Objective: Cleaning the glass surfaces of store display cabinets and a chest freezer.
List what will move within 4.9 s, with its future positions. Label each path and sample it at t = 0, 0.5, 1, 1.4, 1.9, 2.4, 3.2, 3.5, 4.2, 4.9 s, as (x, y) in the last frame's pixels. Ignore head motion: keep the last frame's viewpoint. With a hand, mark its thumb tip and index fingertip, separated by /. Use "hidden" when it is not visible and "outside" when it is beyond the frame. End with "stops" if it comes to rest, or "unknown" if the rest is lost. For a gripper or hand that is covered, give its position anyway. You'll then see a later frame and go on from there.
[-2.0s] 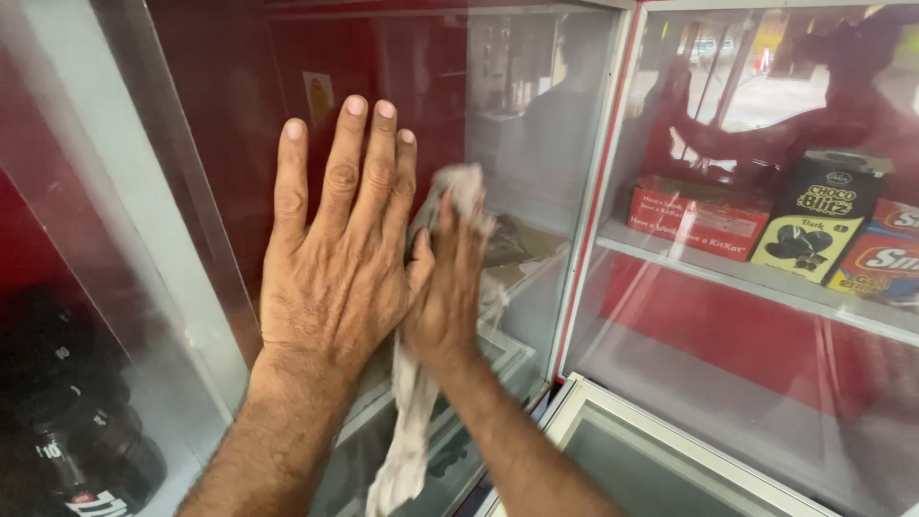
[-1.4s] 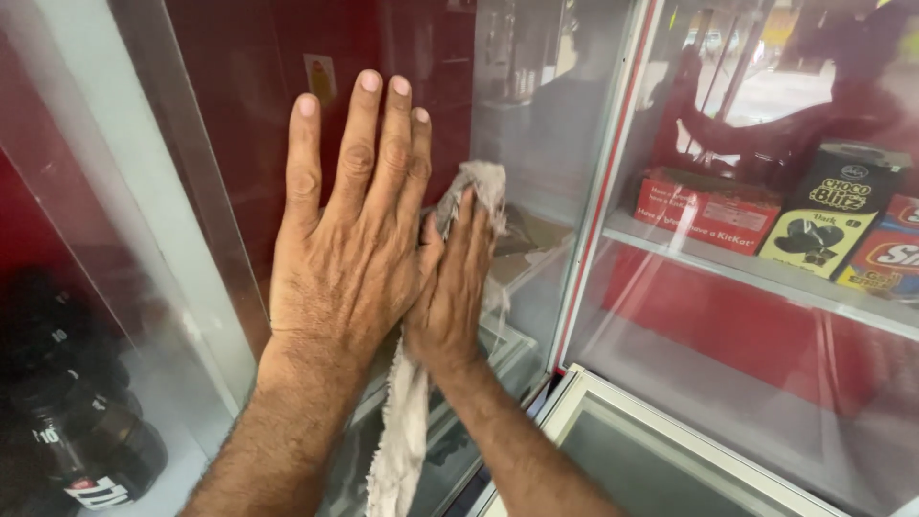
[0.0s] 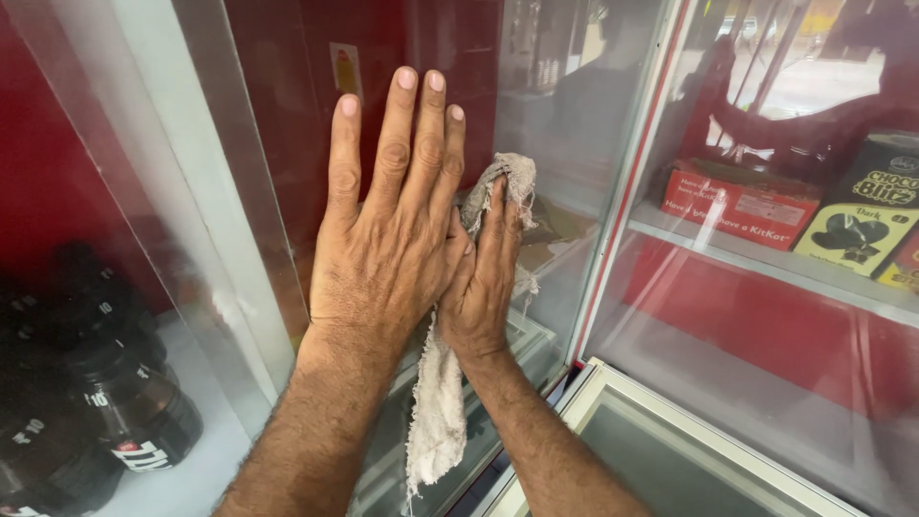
frayed off-white cleaning cloth: (459, 287) (458, 293) (453, 299) (455, 301) (453, 303) (448, 317) (487, 280) (481, 329) (525, 263) (536, 214)
left hand: (458, 219)/(450, 111) (455, 221)/(450, 113) (451, 218)/(450, 114) (453, 222)/(449, 114) (447, 212)/(447, 114) (442, 210)/(447, 115) (435, 207)/(448, 117) (488, 233)/(505, 152) (504, 204)/(525, 132) (509, 198)/(538, 123)
right hand: (466, 247)/(474, 195) (463, 253)/(494, 196) (460, 255)/(493, 200) (458, 259)/(491, 203) (450, 264)/(488, 210) (431, 279)/(455, 227) (540, 186)/(571, 154) (536, 247)/(561, 238) (578, 179)/(603, 166) (555, 107)/(588, 61)

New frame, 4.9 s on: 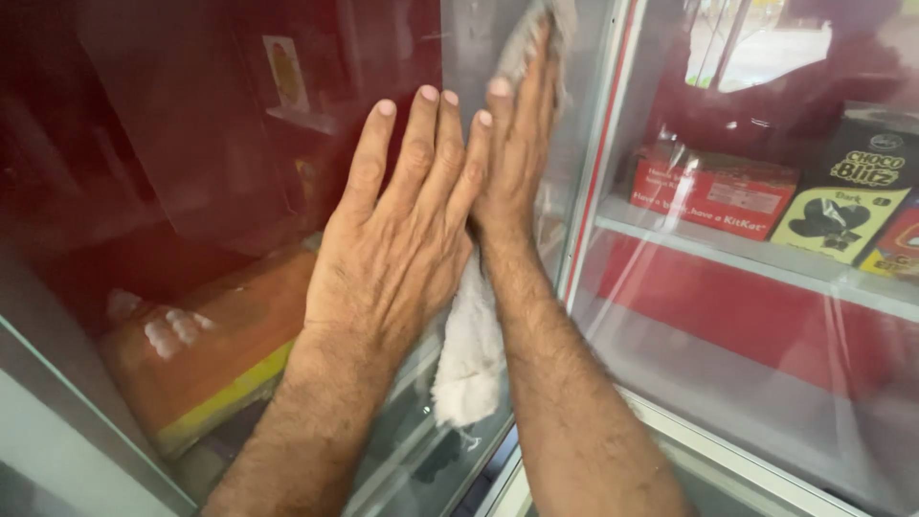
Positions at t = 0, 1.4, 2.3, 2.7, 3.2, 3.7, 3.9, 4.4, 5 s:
frayed off-white cleaning cloth: (491, 223) (271, 393) outside outside outside outside outside outside hidden
left hand: (450, 210)/(476, 113) (278, 280)/(223, 166) (114, 459)/(30, 338) outside outside unknown
right hand: (502, 90)/(541, 30) (214, 366)/(319, 299) outside/(112, 398) outside outside outside outside outside unknown

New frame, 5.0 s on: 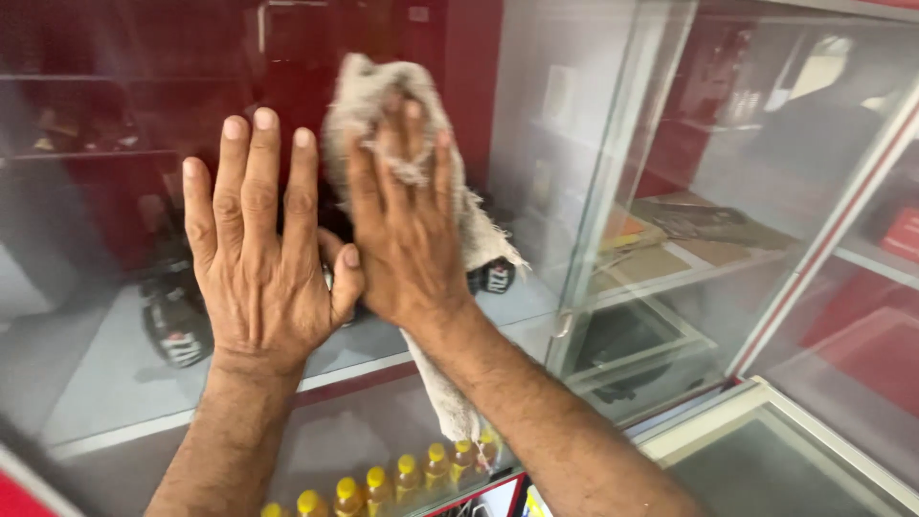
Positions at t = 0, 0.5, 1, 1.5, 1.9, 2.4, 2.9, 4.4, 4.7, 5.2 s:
frayed off-white cleaning cloth: (416, 208) (298, 315) (142, 296) (191, 343) (160, 370) (152, 437) (223, 515) (310, 411) (312, 410) (410, 414)
left hand: (348, 230)/(301, 136) (186, 323)/(77, 224) (112, 335)/outside (77, 371)/outside (79, 348)/outside (22, 394)/outside (151, 502)/(56, 471) (365, 424)/(385, 374) (357, 421)/(382, 380) (433, 440)/(460, 402)
right hand: (309, 225)/(363, 127) (226, 369)/(206, 297) (56, 327)/outside (164, 396)/(119, 332) (99, 386)/(34, 329) (71, 507)/(8, 421) outside/(118, 495) (297, 419)/(331, 369) (305, 402)/(331, 358) (414, 404)/(434, 382)

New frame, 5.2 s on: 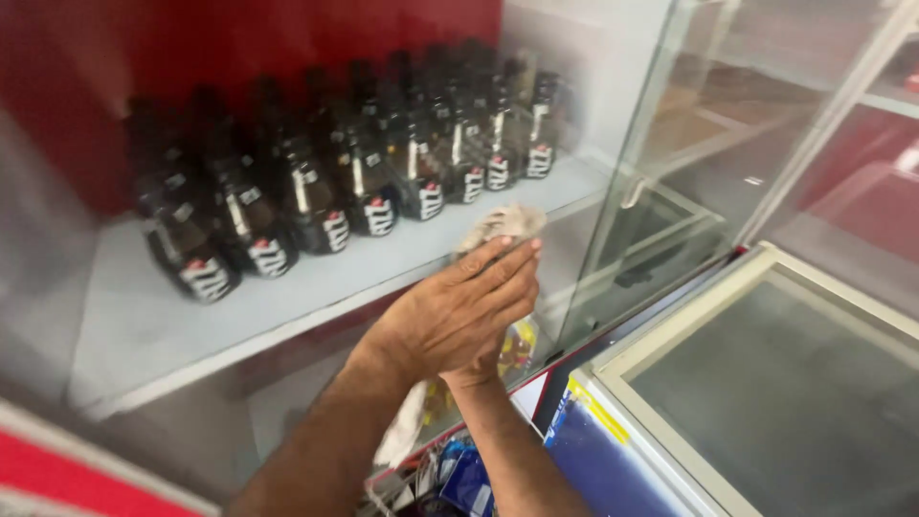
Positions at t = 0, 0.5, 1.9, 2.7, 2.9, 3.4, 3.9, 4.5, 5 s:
frayed off-white cleaning cloth: (459, 302) (540, 334) (417, 389) (318, 454) (290, 456) (521, 261) (621, 224) (746, 147) (782, 117)
left hand: (501, 318)/(529, 275) (542, 361)/(561, 326) (443, 352)/(474, 282) (366, 329)/(394, 277) (368, 356)/(391, 283) (468, 295)/(498, 226) (640, 199)/(664, 164) (784, 82)/(791, 22) (780, 60)/outside
right hand: (450, 298)/(475, 270) (508, 319)/(537, 301) (475, 334)/(506, 335) (209, 380)/(256, 331) (266, 343)/(301, 292) (538, 193)/(598, 161) (652, 168)/(699, 141) (767, 120)/(758, 94) (842, 57)/(831, 40)

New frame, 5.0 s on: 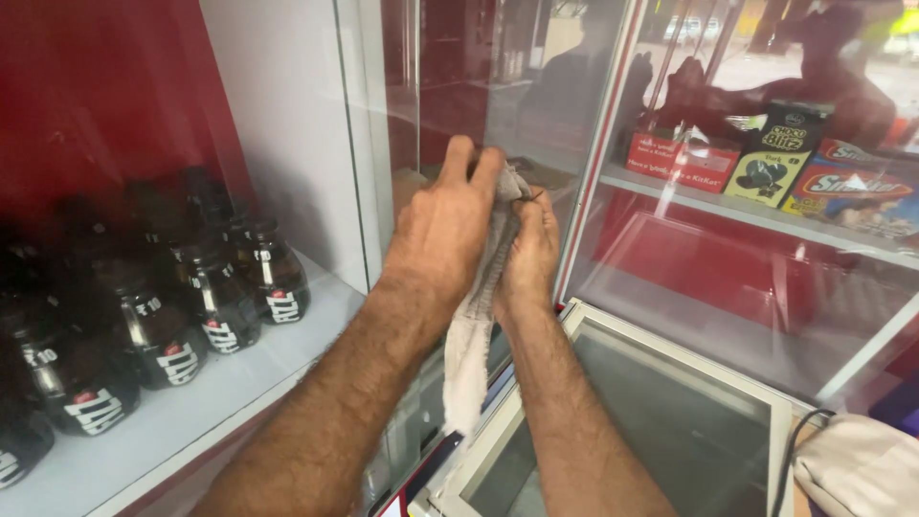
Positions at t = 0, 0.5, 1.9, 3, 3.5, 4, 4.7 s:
frayed off-white cleaning cloth: (485, 266) (521, 191) (519, 184) (530, 188) (537, 188) (530, 150) (544, 161)
left hand: (463, 218)/(484, 160) (482, 145)/(504, 105) (496, 147)/(518, 93) (506, 167)/(517, 88) (503, 173)/(512, 93) (529, 147)/(546, 88) (531, 146)/(559, 93)
right hand: (519, 205)/(507, 189) (566, 151)/(560, 134) (493, 160)/(508, 139) (506, 171)/(524, 132) (530, 156)/(542, 129) (490, 156)/(506, 136) (477, 164)/(520, 118)

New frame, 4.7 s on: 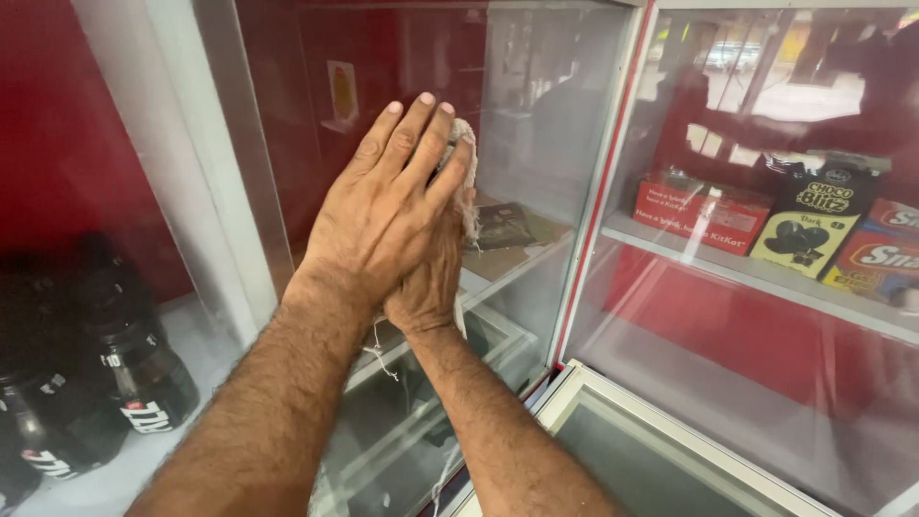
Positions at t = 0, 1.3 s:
frayed off-white cleaning cloth: (452, 223) (474, 215)
left hand: (434, 202)/(463, 136) (453, 196)/(482, 119)
right hand: (357, 225)/(425, 164) (381, 201)/(450, 139)

